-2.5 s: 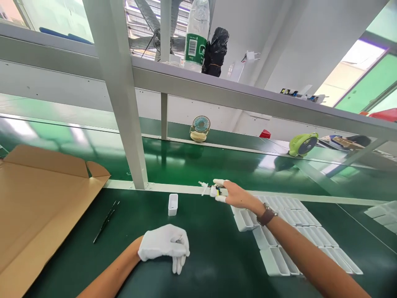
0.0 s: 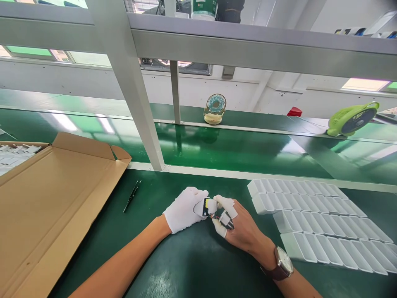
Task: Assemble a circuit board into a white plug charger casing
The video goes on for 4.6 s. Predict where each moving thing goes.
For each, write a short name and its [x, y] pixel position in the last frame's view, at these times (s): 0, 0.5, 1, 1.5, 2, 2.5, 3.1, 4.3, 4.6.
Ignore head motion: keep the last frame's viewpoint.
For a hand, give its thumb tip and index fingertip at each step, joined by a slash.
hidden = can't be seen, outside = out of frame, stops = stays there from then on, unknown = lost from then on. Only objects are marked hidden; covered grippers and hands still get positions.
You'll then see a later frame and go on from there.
white charger casing: [200, 208] [200, 208] [200, 207] [201, 207] [201, 208] [202, 215] [204, 214] [197, 216] [198, 215]
circuit board with white plug cap: [215, 210] [216, 209] [216, 210] [215, 210] [214, 210] [209, 214] [198, 204] stops
left hand: [205, 215]/[208, 199] [207, 212]/[207, 204] [207, 214]/[208, 200] [206, 215]/[209, 200] [207, 216]/[208, 201] [207, 222]/[210, 219] [199, 210]/[197, 204] [195, 198]/[197, 189] [196, 198]/[198, 192]
right hand: [220, 218]/[215, 197] [220, 219]/[214, 198] [220, 218]/[216, 197] [220, 218]/[215, 198] [218, 218]/[215, 198] [229, 212]/[220, 198] [211, 221]/[203, 208] [203, 223]/[195, 212] [203, 224]/[196, 208]

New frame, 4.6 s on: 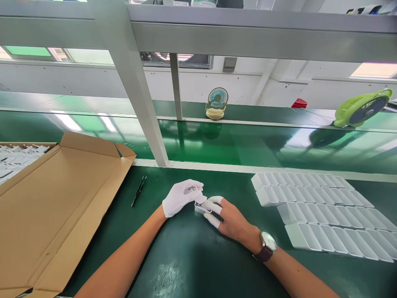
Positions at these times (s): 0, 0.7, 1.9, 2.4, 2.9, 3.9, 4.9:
white charger casing: [203, 208] [212, 197] [208, 200] [208, 200] [210, 195] [201, 210] [201, 209]
circuit board with white plug cap: [200, 199] [205, 197] [207, 191] [207, 191] [205, 187] [200, 197] [194, 195]
black tweezers: [139, 190] [139, 190] hidden [195, 227] [238, 187] [226, 227] [229, 233]
left hand: [201, 192]/[202, 186] [213, 206]/[210, 182] [157, 184]/[154, 172] [196, 235]/[202, 237] [221, 200]/[202, 178] [198, 192]/[202, 201] [199, 191]/[204, 198]
right hand: [208, 216]/[201, 201] [220, 192]/[210, 193] [228, 210]/[222, 206] [211, 242]/[203, 233] [246, 199]/[237, 188] [220, 228]/[215, 222] [221, 233]/[218, 230]

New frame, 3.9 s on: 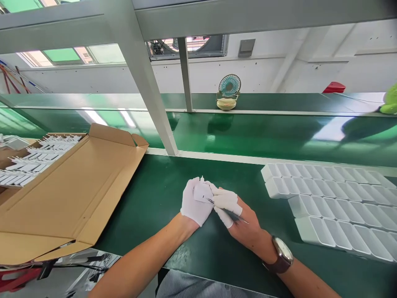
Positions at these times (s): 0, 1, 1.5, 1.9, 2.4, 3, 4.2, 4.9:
white charger casing: [203, 194] [203, 193] [206, 193] [207, 194] [207, 196] [203, 189] [221, 197] [210, 209]
circuit board with white plug cap: [202, 182] [197, 180] [200, 181] [198, 182] [197, 184] hidden [216, 195] [211, 196]
black tweezers: [228, 212] [230, 217] [227, 215] [226, 214] [228, 207] [242, 200] [241, 182] [214, 208]
left hand: [201, 178]/[205, 186] [203, 176]/[207, 183] [205, 178]/[209, 183] [205, 178]/[208, 183] [208, 181]/[207, 186] [199, 174]/[199, 182] [223, 211]/[223, 177] [216, 191]/[215, 201]
right hand: [221, 211]/[214, 204] [221, 215]/[216, 211] [221, 213]/[216, 205] [221, 213]/[214, 206] [219, 206]/[213, 202] [229, 200]/[227, 194] [242, 184]/[239, 173] [218, 222]/[221, 198]

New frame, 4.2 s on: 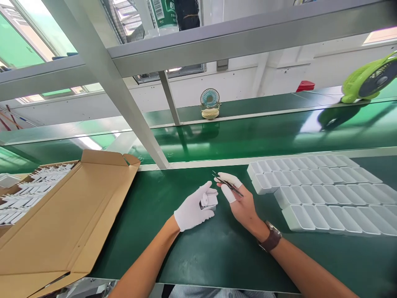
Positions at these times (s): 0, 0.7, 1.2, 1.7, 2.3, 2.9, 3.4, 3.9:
white charger casing: [210, 201] [196, 213] [204, 207] [203, 212] [204, 213] [205, 211] [206, 208] [203, 205]
circuit board with white plug cap: [205, 200] [195, 200] [205, 201] [205, 209] [207, 212] [209, 208] [205, 204] [210, 215]
black tweezers: [229, 185] [207, 214] [153, 190] stops
left hand: [213, 215]/[210, 182] [200, 196]/[202, 206] [193, 215]/[190, 184] [206, 213]/[212, 215] [208, 213]/[211, 215] [206, 212]/[205, 215] [208, 210]/[206, 217] [213, 230]/[204, 212]
right hand: [224, 186]/[221, 175] [207, 225]/[203, 201] [209, 211]/[202, 193] [213, 213]/[202, 195] [214, 207]/[204, 193] [215, 202]/[208, 194] [216, 191]/[210, 186] [222, 184]/[216, 180]

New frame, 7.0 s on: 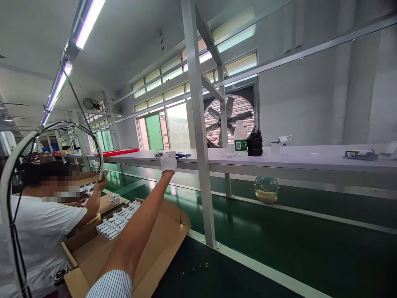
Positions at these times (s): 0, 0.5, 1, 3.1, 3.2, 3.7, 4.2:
blue-handled pliers: [181, 156] [222, 213] outside outside outside outside outside

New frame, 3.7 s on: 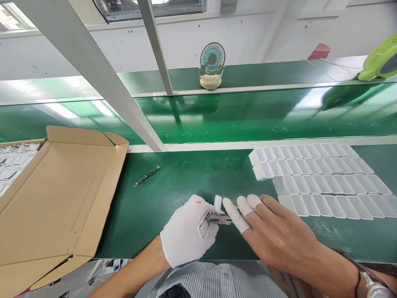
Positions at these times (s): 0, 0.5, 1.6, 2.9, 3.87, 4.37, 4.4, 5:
white charger casing: [207, 223] [207, 224] [208, 226] [209, 246] [208, 253] [210, 251] [210, 251] hidden
circuit board with white plug cap: [216, 209] [215, 209] [216, 212] [215, 226] [214, 230] [216, 230] [216, 230] hidden
blue-handled pliers: [221, 219] [219, 219] [217, 220] [221, 237] [220, 243] [218, 243] [218, 243] hidden
left hand: [212, 225]/[215, 214] [212, 226]/[214, 214] [213, 228]/[212, 218] [222, 271]/[216, 247] [216, 273]/[216, 252] [223, 275]/[221, 254] [224, 274]/[221, 254] [182, 264]/[179, 258]
right hand: [244, 220]/[233, 210] [239, 224]/[232, 216] [234, 225]/[234, 223] [240, 243]/[247, 245] [240, 249]/[248, 254] [240, 252]/[251, 258] [240, 251]/[252, 260] unknown

